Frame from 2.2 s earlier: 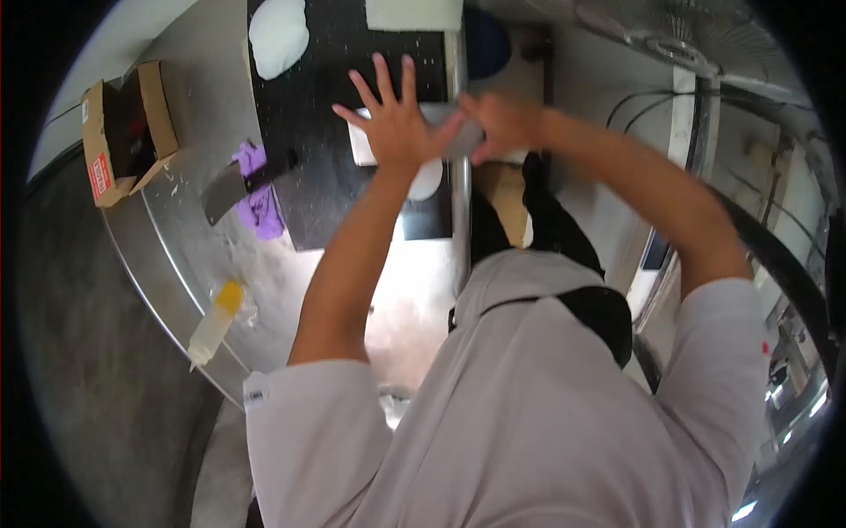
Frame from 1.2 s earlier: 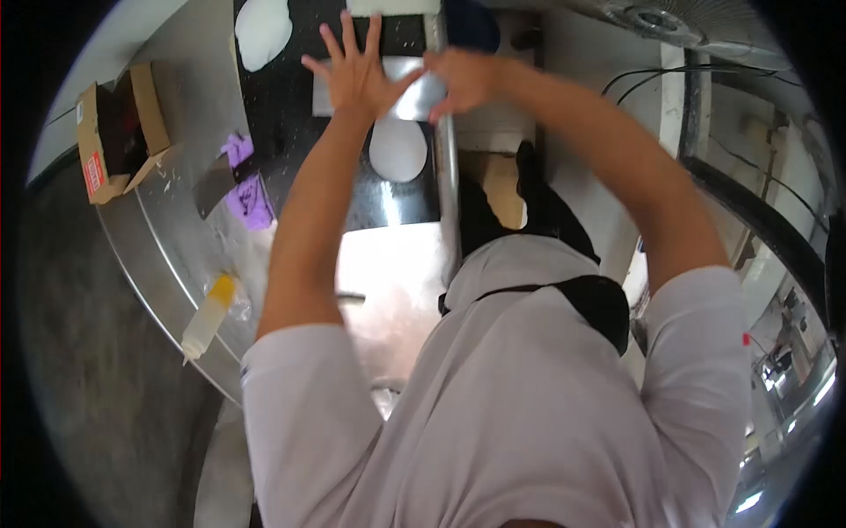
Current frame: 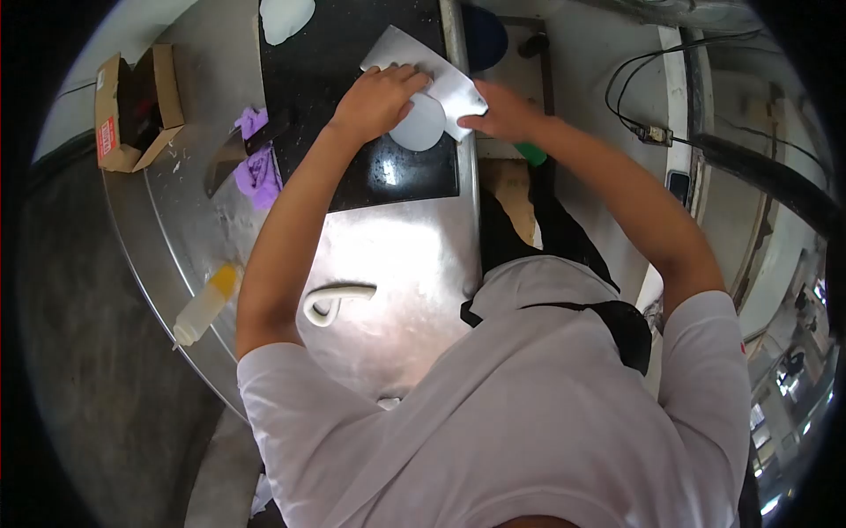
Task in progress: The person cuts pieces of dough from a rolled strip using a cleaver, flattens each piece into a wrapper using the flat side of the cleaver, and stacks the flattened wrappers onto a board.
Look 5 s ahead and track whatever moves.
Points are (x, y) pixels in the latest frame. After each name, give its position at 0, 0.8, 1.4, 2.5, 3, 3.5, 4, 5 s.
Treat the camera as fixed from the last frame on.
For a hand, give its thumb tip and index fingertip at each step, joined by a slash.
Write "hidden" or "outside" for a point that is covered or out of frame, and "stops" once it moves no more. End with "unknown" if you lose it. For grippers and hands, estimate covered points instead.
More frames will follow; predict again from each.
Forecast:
green-handled cleaver: (436, 82) (467, 37) (483, 56) (493, 78) (492, 83) (500, 92) (437, 133) (435, 93)
round white dough wrapper: (418, 121) (408, 136) (411, 133) (419, 127) (420, 127) (420, 115) stops
left hand: (408, 104)/(428, 82) (386, 118)/(391, 109) (410, 124)/(412, 105) (427, 121)/(437, 113) (427, 125)/(443, 106) (414, 91)/(393, 51) (476, 121)/(440, 54) (464, 90)/(437, 23)
right hand: (460, 120)/(458, 93) (490, 75)/(504, 57) (497, 84)/(510, 73) (505, 112)/(515, 102) (506, 117)/(515, 108) (509, 131)/(515, 117) (474, 170)/(479, 131) (473, 127)/(472, 83)

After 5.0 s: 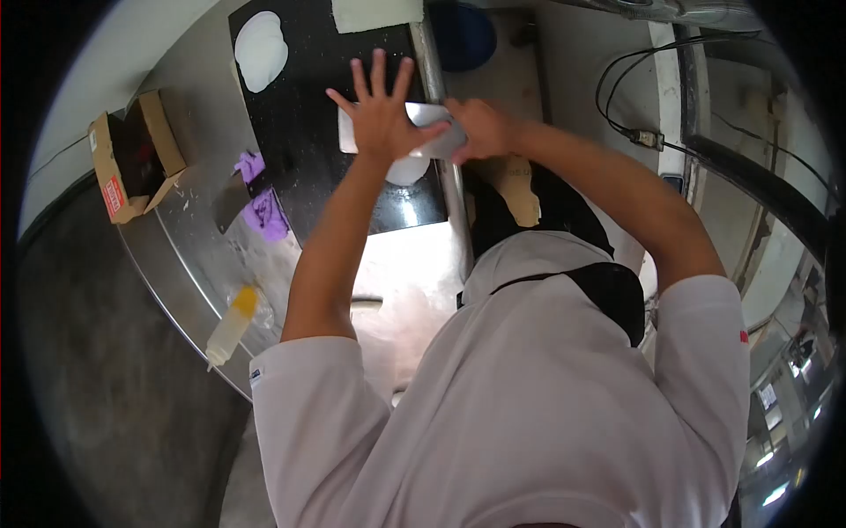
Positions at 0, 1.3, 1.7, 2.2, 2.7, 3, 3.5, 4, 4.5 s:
green-handled cleaver: (415, 131) (405, 96) (402, 93) (403, 117) (388, 39) (434, 141) (468, 206) (422, 139) (394, 82)
round white dough wrapper: (407, 168) (407, 168) (407, 168) (407, 168) (407, 168) (406, 164) (361, 145) (258, 58) (261, 61)
left hand: (443, 123)/(407, 59) (434, 86)/(380, 32) (430, 81)/(381, 28) (428, 120)/(404, 56) (396, 94)/(379, 46) (391, 154)/(405, 132) (348, 144)/(342, 134) (262, 72)/(245, 68) (258, 50)/(226, 49)
right hand: (455, 159)/(451, 113) (458, 121)/(439, 79) (457, 114)/(437, 72) (450, 153)/(440, 105) (415, 74)/(418, 51) (457, 176)/(456, 150) (498, 229)/(506, 206) (468, 133)/(464, 113) (439, 72)/(438, 54)

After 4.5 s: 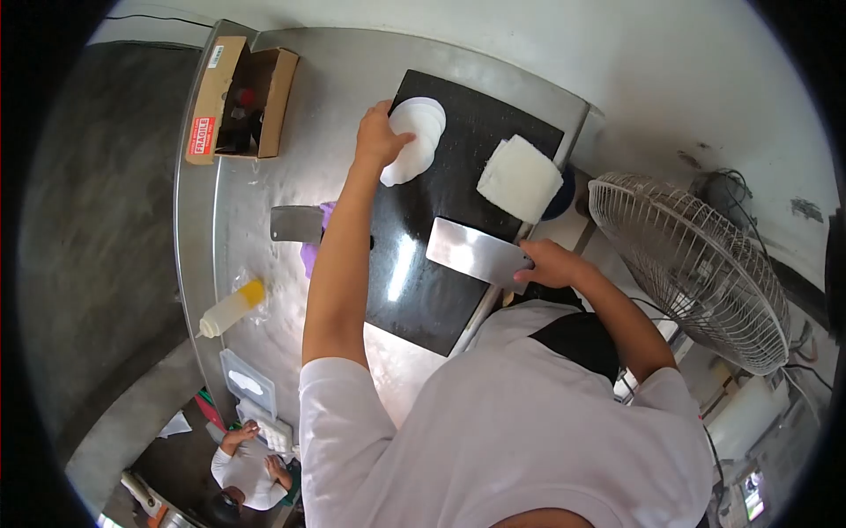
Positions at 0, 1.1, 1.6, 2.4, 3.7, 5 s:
green-handled cleaver: (484, 257) (497, 252) (488, 257) (440, 294) (370, 389) (541, 201)
stack of white dough wrappers: (415, 136) (412, 139) (416, 153) (250, 386) stops
left hand: (410, 134)/(387, 102) (407, 120)/(396, 108) (397, 198)/(365, 175) (282, 405)/(279, 411) (362, 397)/(355, 398) (487, 294)/(457, 252)
right hand: (516, 278)/(525, 258) (529, 279)/(534, 252) (516, 289)/(519, 261) (464, 322)/(471, 309) (393, 391)/(386, 382) (549, 224)/(551, 225)

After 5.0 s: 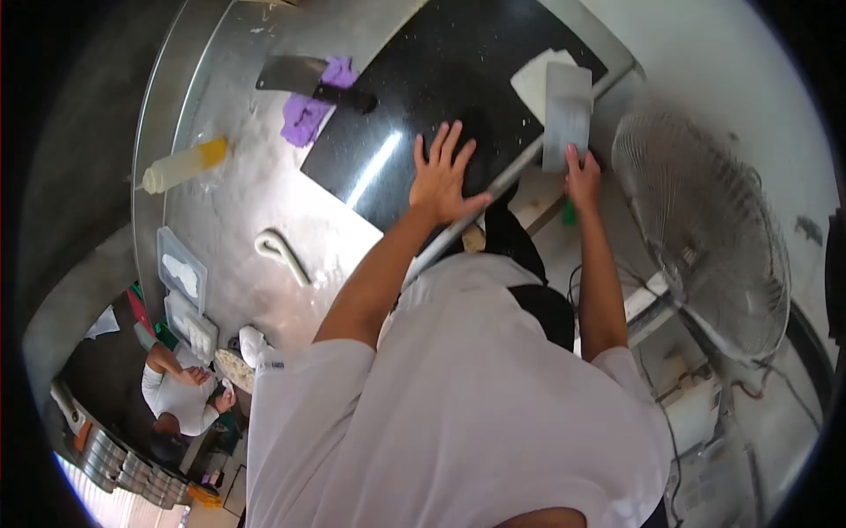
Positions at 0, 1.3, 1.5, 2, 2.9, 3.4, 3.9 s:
green-handled cleaver: (567, 121) (442, 230) (450, 214) (452, 197) (461, 203) (471, 191) (475, 180)
left hand: (488, 192)/(468, 138) (464, 211)/(451, 155) (469, 207)/(462, 149) (478, 205)/(499, 152) (482, 219)/(516, 170) (495, 201)/(514, 144) (500, 183)/(512, 122)
right hand: (570, 145)/(568, 148) (455, 250)/(473, 236) (459, 249)/(482, 223) (453, 246)/(482, 215) (452, 249)/(487, 221) (474, 238)/(500, 203) (484, 224)/(509, 183)

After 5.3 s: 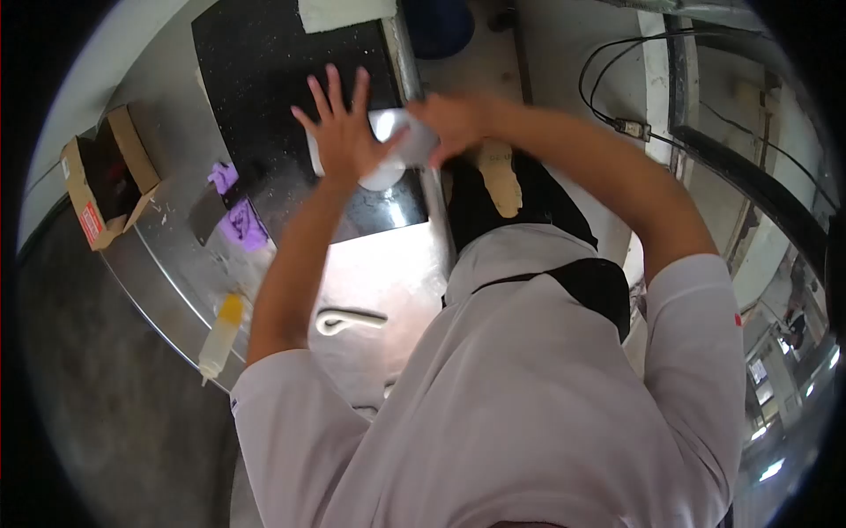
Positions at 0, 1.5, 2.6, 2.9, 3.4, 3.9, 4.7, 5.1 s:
green-handled cleaver: (386, 140) (427, 226) (343, 93) (330, 124) (353, 308) (371, 320) (473, 65) outside
rolled white dough strip: (345, 321) (345, 321) (345, 321) (345, 321) (335, 359) (336, 350) (328, 323) (328, 323)
white dough piece / wrapper: (381, 172) (366, 169) (216, 25) stops
white dough piece / wrapper: hidden hidden hidden hidden hidden (371, 342) (381, 178) hidden
left hand: (406, 117)/(365, 60) (349, 165)/(343, 156) (201, 76)/(189, 85) (292, 285)/(286, 300) (383, 326)/(372, 331) (375, 327)/(370, 332) (382, 163)/(360, 131) (415, 122)/(351, 101)
right hand: (429, 164)/(413, 113) (467, 236)/(461, 211) (401, 87)/(392, 68) (386, 113)/(367, 101) (368, 292)/(357, 283) (392, 302)/(382, 297) (510, 109)/(511, 87) outside

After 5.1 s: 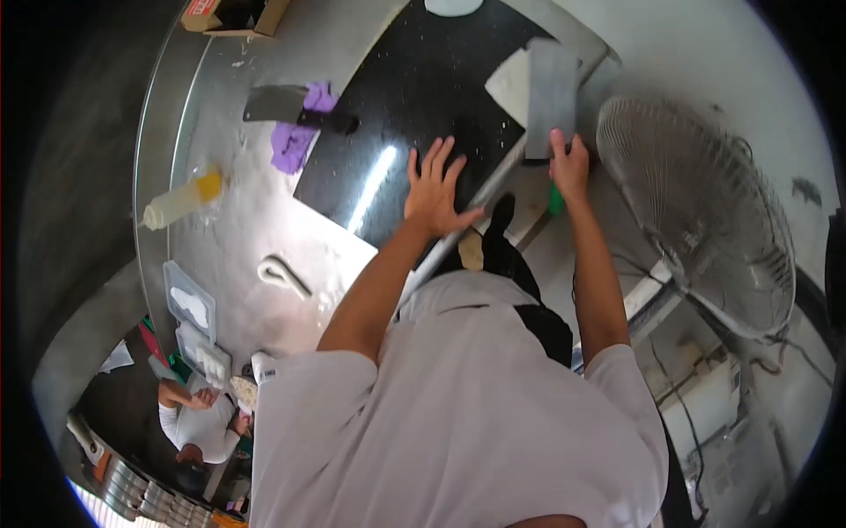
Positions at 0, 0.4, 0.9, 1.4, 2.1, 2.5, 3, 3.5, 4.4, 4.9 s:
green-handled cleaver: (551, 106) (542, 107) (529, 234) (437, 219) (446, 180) (455, 192) (454, 179) (455, 182) (442, 204) (463, 180)
left hand: (478, 213)/(460, 161) (477, 200)/(452, 160) (465, 186)/(444, 147) (473, 214)/(459, 152) (474, 199)/(494, 139) (483, 205)/(494, 145) (481, 185)/(480, 121) (487, 189)/(482, 122) (471, 204)/(490, 148) (486, 187)/(517, 143)
right hand: (555, 126)/(553, 131) (544, 127)/(550, 139) (525, 253)/(530, 263) (452, 255)/(471, 218) (448, 231)/(477, 202) (463, 238)/(488, 202) (470, 224)/(487, 182) (475, 227)/(490, 185) (455, 242)/(480, 202) (463, 219)/(492, 190)

